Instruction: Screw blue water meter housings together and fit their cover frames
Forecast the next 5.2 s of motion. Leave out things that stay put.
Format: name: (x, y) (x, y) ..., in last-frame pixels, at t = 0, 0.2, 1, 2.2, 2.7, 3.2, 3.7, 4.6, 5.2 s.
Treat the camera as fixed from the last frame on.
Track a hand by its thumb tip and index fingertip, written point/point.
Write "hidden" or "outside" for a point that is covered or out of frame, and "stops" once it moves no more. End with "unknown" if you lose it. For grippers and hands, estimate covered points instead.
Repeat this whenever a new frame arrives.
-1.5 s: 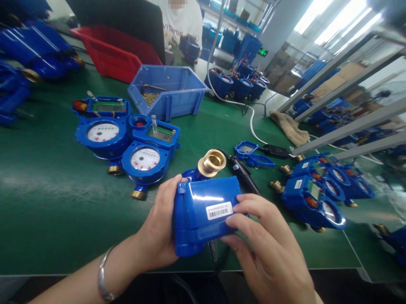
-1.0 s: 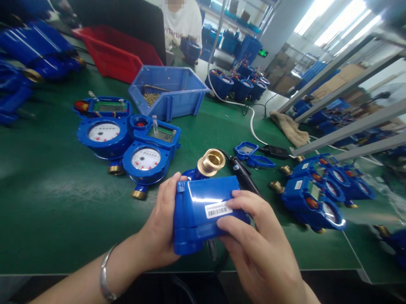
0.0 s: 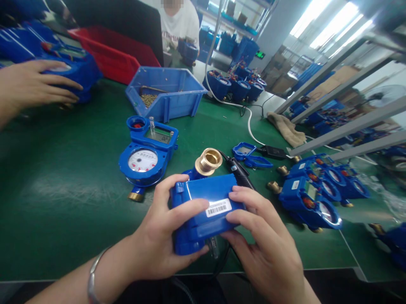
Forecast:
blue water meter with brass fittings: (203, 203) (204, 205) (204, 205) (214, 214) (217, 216) stops
left hand: (200, 239)/(205, 205) (201, 239)/(203, 198) (201, 238)/(204, 194) (214, 244)/(216, 217) (219, 255)/(224, 223) (225, 259)/(227, 227) (217, 250)/(229, 222) (209, 247)/(228, 221) (208, 245)/(216, 214)
right hand: (229, 224)/(227, 222) (228, 223)/(228, 223) (230, 228)/(225, 223) (239, 223)/(236, 195) (246, 223)/(242, 199) (246, 228)/(243, 200) (244, 236)/(243, 199) (240, 239)/(242, 200) (231, 259)/(232, 181)

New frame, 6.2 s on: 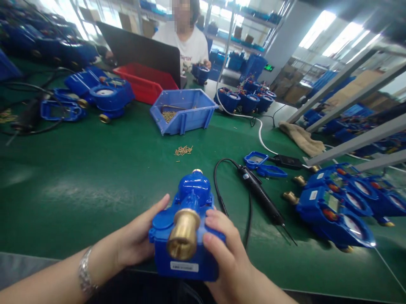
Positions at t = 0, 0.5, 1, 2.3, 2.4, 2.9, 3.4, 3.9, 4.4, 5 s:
blue water meter with brass fittings: (188, 225) (173, 209) (162, 208) hidden hidden (150, 187) (149, 185) (146, 183) stops
left hand: (177, 198)/(196, 219) (169, 207)/(181, 197) (164, 198)/(172, 199) unknown
right hand: (205, 258)/(202, 236) (199, 217)/(183, 210) (164, 210)/(164, 206) (180, 155)/(180, 154) (174, 158)/(177, 158) (173, 181)/(172, 182) (186, 157)/(187, 157) (184, 159)/(184, 160) (171, 207)/(174, 207) (185, 152)/(188, 152)

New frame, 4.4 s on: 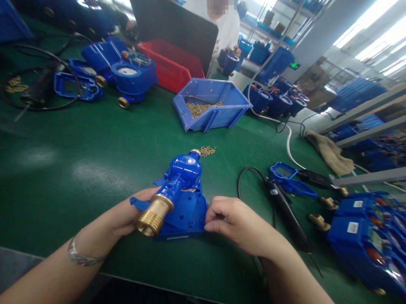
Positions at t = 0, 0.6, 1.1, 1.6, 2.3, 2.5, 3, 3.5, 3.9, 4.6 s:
blue water meter with brass fittings: (178, 198) (178, 198) (180, 199) (182, 200) (195, 200) (194, 201) (197, 203) (208, 213) (209, 211) (212, 215)
black electric screwdriver: (289, 215) (289, 215) (289, 215) (289, 215) (289, 215) (289, 215) (289, 215) outside (372, 189) (300, 175)
right hand: (203, 228)/(207, 230) (209, 154)/(211, 154) (202, 154)/(204, 152) (216, 149)/(217, 149) (198, 240)/(191, 240) (195, 238)/(190, 234) (271, 207)/(270, 196) (366, 209)/(380, 187) (331, 178)/(364, 150) (262, 179)/(275, 168)

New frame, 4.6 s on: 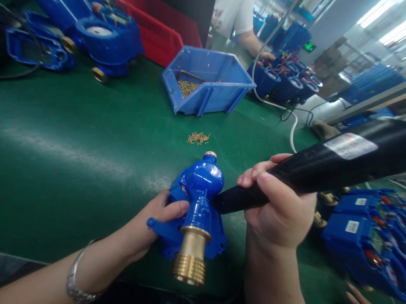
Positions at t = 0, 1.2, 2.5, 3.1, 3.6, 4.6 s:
blue water meter with brass fittings: (196, 209) (198, 216) (190, 243) (197, 230) (206, 221) (202, 212)
left hand: (190, 201)/(194, 191) (196, 210)/(205, 208) (197, 214)/(203, 214) (191, 225)/(197, 206) (205, 219)/(206, 201) (193, 194)/(181, 205)
right hand: (256, 172)/(274, 158) (349, 292)/(386, 255) outside/(218, 287) outside/(276, 276) unknown

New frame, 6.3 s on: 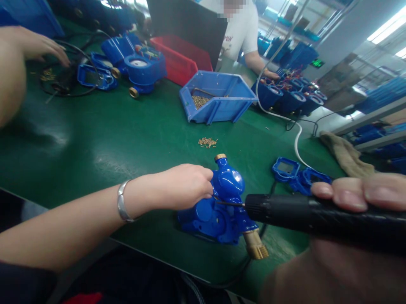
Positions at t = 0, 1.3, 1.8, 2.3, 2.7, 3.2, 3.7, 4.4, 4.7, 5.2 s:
blue water meter with brass fittings: (217, 207) (219, 206) (219, 208) (223, 209) (234, 221) (221, 204) (230, 232) (232, 235) (233, 233) (234, 230)
black electric screwdriver: (330, 220) (276, 163) (293, 159) outside (283, 192) (287, 211) stops
left hand: (211, 196)/(203, 201) (212, 209)/(210, 187) (213, 209)/(210, 188) (215, 212)/(202, 194) (252, 219)/(250, 192) (271, 258)/(268, 230) (241, 248)/(249, 213) (238, 247)/(246, 214) (236, 252)/(246, 216) (246, 235)/(246, 208)
right hand: outside (243, 172)/(265, 148) (242, 171)/(264, 145) outside (278, 197)/(287, 191) (229, 250)/(227, 225) (254, 224)/(243, 204) (260, 214)/(246, 202) (261, 211)/(247, 200) (260, 206)/(245, 197)

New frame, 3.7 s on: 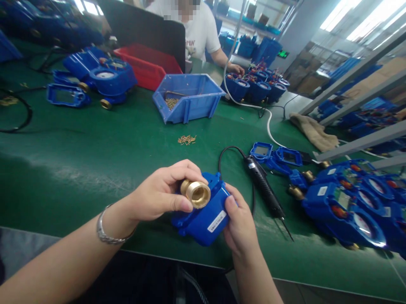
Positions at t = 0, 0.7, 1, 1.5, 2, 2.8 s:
blue water meter with brass fittings: (201, 207) (203, 209) (204, 207) (205, 205) (209, 205) (223, 222)
left hand: (199, 210)/(209, 185) (196, 210)/(207, 186) (195, 214)/(205, 187) (203, 200)/(208, 182) (221, 211)/(221, 190) (178, 254)/(183, 263)
right hand: (224, 198)/(217, 185) (227, 188)/(220, 183) (227, 185)/(220, 181) (227, 182)/(219, 179) (231, 185)/(222, 185) (246, 207)/(232, 195)

